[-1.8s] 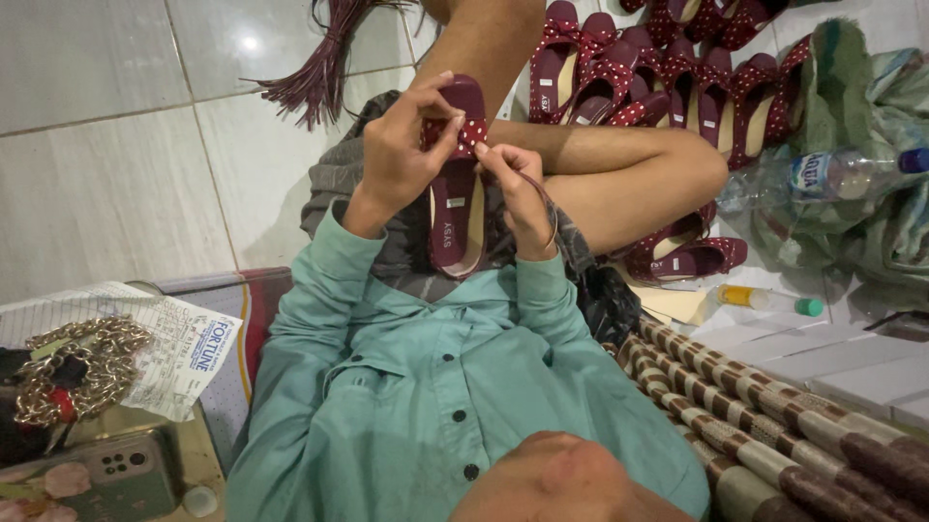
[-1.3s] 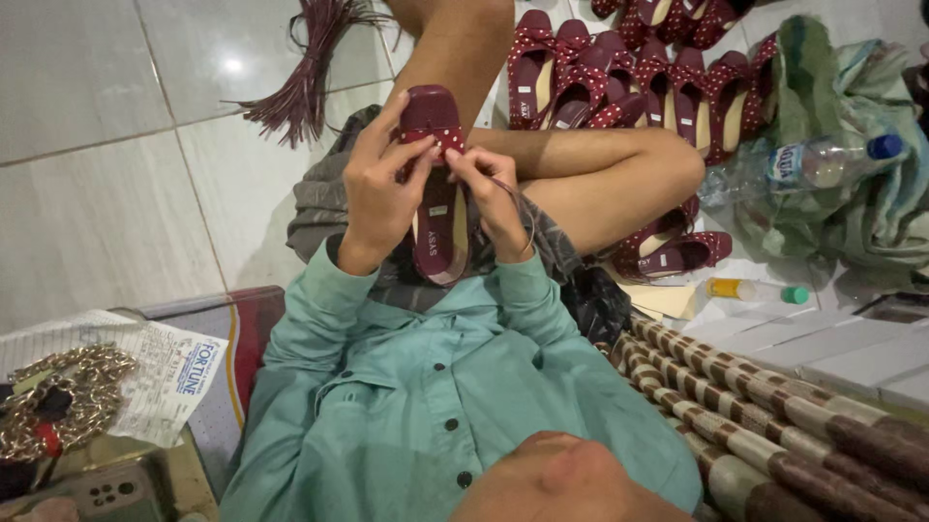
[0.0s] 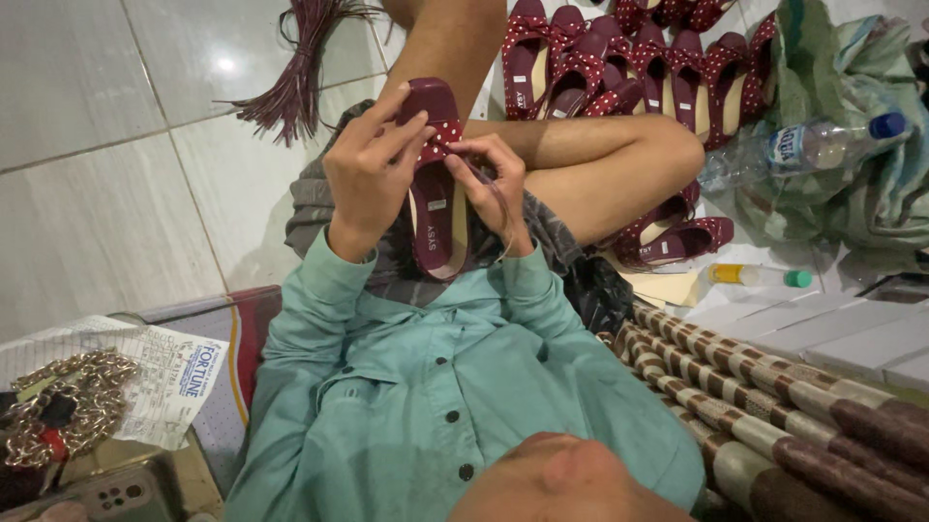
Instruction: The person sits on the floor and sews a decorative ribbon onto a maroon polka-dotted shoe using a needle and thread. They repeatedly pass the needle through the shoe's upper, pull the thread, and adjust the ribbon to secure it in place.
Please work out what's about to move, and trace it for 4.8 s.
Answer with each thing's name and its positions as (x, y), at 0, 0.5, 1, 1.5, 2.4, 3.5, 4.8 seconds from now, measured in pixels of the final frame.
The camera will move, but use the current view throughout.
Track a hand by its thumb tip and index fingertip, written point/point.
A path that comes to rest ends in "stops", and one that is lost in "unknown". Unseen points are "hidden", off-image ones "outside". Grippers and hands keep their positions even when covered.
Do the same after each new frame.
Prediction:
maroon polka-dot shoe: (436, 180) (430, 177) (436, 177) (425, 186) (426, 181) (425, 176) (416, 177)
thin maroon ribbon strip: (491, 188) (487, 152) (529, 108) (431, 147) (436, 145) stops
left hand: (428, 134)/(420, 114) (409, 136)/(421, 116) (414, 126)/(407, 115) (409, 129)/(394, 123) (411, 125)/(402, 122) (408, 149)/(397, 139) (409, 153)/(400, 135)
right hand: (449, 158)/(454, 147) (485, 150)/(533, 82) (641, 59)/(669, 41) (435, 154)/(442, 139) (438, 145)/(442, 158) (481, 145)/(462, 135) (466, 156)/(456, 137)

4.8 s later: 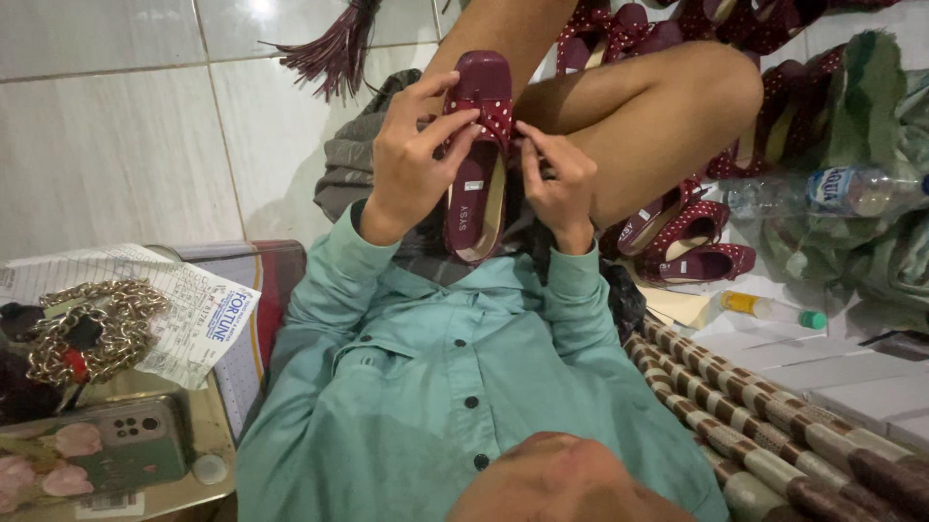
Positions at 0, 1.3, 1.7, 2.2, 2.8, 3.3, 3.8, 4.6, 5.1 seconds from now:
thin maroon ribbon strip: (501, 123) (494, 121) (504, 110) (488, 121) (485, 116) (495, 120) (492, 122) (491, 119) (485, 109)
left hand: (474, 131)/(472, 111) (480, 130)/(476, 107) (466, 118)/(465, 108) (459, 109)/(449, 95) (472, 130)/(472, 112) (489, 136)/(484, 117) (481, 130)/(477, 113) (488, 129)/(476, 112) (479, 114)/(466, 111)
right hand: (526, 143)/(521, 122) (509, 133)/(506, 115) (516, 125)/(531, 111) (493, 128)/(504, 120) (494, 127)/(501, 125) (502, 132)/(501, 132) (489, 139)/(499, 126) (493, 132)/(504, 123) (490, 126)/(490, 111)

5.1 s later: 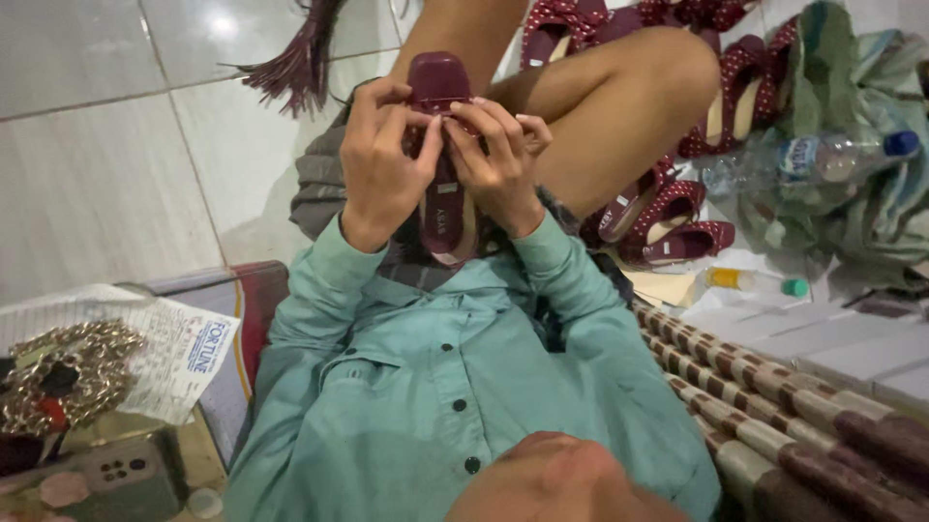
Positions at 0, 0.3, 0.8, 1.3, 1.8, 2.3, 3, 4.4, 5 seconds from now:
left hand: (436, 119)/(422, 117) (434, 123)/(421, 115) (436, 113)/(413, 80) (419, 110)/(409, 98) (411, 126)/(405, 105) (435, 108)/(428, 83) (410, 118)/(420, 99) (409, 116)/(406, 80) (422, 110)/(421, 86)

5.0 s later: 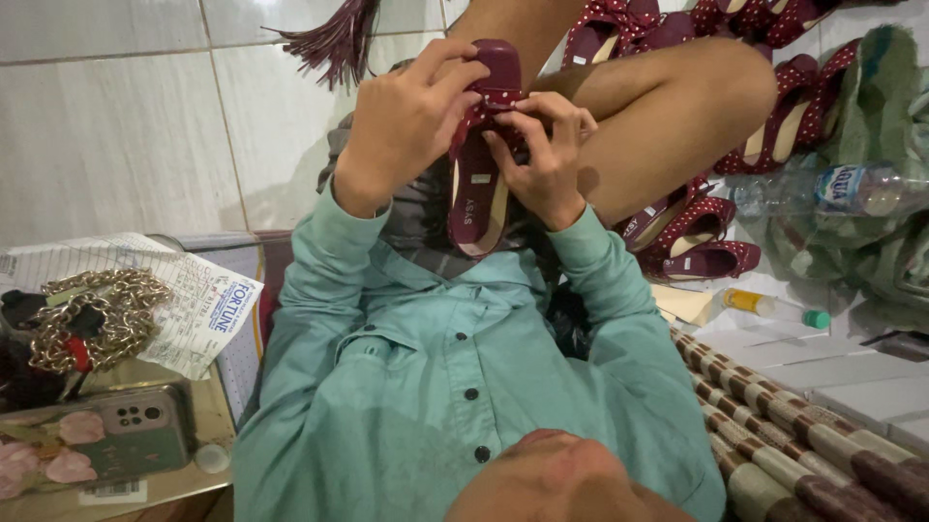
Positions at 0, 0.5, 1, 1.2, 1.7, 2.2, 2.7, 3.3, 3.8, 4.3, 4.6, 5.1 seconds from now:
thin maroon ribbon strip: (492, 99) (494, 98) (482, 99) (477, 90) (456, 115) (440, 113) (459, 123) (461, 123) (459, 130) (469, 112) stops
left hand: (471, 98)/(475, 73) (471, 104)/(491, 81) (463, 93)/(452, 66) (450, 107)/(455, 86) (420, 127)/(412, 117) (404, 136)/(413, 115) (431, 154)/(443, 136) (433, 160)/(463, 150) (438, 166)/(441, 150) (461, 135)/(454, 128) (457, 122)/(452, 113) (469, 123)/(460, 110)
right hand: (489, 134)/(505, 118) (487, 119)/(498, 98) (506, 116)/(517, 97) (510, 119)/(520, 97) (516, 109)/(521, 97) (489, 124)/(505, 103) (479, 122)/(485, 103) (478, 125)/(484, 102) (478, 120)/(478, 100) (481, 125)/(493, 96) (486, 128)/(496, 103) (489, 128)/(497, 107)

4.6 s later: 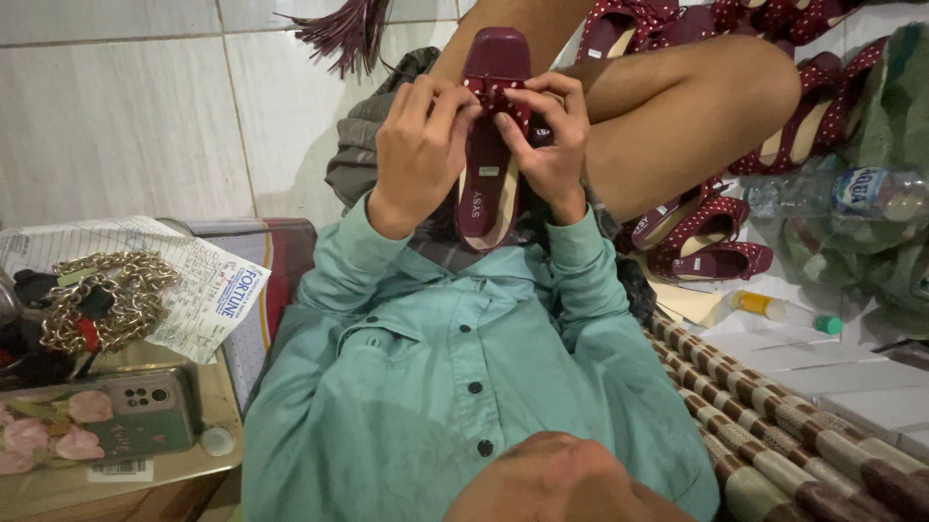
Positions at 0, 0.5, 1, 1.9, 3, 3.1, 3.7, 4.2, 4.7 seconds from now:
thin maroon ribbon strip: (486, 96) (490, 96) (496, 89) (479, 84) (479, 80) (477, 79) (486, 78) (491, 79) (493, 83)
left hand: (472, 108)/(468, 99) (485, 109)/(475, 95) (484, 99)/(477, 94) (474, 102)/(470, 89) (475, 97)/(480, 84) (479, 91)/(480, 88) (485, 91)/(480, 87) (488, 96)/(487, 87) (493, 115)/(475, 82)
right hand: (501, 115)/(512, 90) (503, 115)/(513, 94) (507, 112)/(515, 90) (491, 110)/(501, 77) (500, 99)/(508, 76) (497, 102)/(506, 76) (503, 98)/(505, 79) (510, 94)/(512, 81) (509, 104)/(515, 91)

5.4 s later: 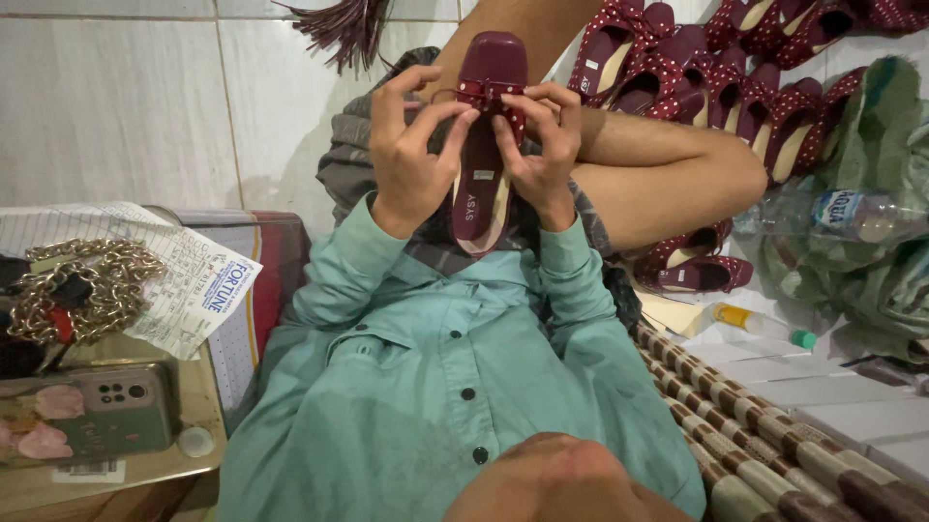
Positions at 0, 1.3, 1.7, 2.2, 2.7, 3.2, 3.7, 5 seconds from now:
thin maroon ribbon strip: (464, 96) (487, 83) (490, 81) (478, 86) (477, 86) (495, 85) (492, 92) (482, 85)
left hand: (469, 114)/(461, 105) (486, 102)/(481, 92) (473, 99)/(475, 79) (468, 100)/(468, 87) (465, 107)/(466, 89) (474, 121)/(475, 79) (481, 131)/(474, 81) (468, 96)/(463, 79)
right hand: (499, 114)/(509, 94) (500, 117)/(516, 94) (499, 118)/(514, 94) (497, 120)/(512, 97) (494, 120)/(508, 97) (524, 116)/(516, 95) (517, 119)/(513, 103) (500, 94)/(501, 83)

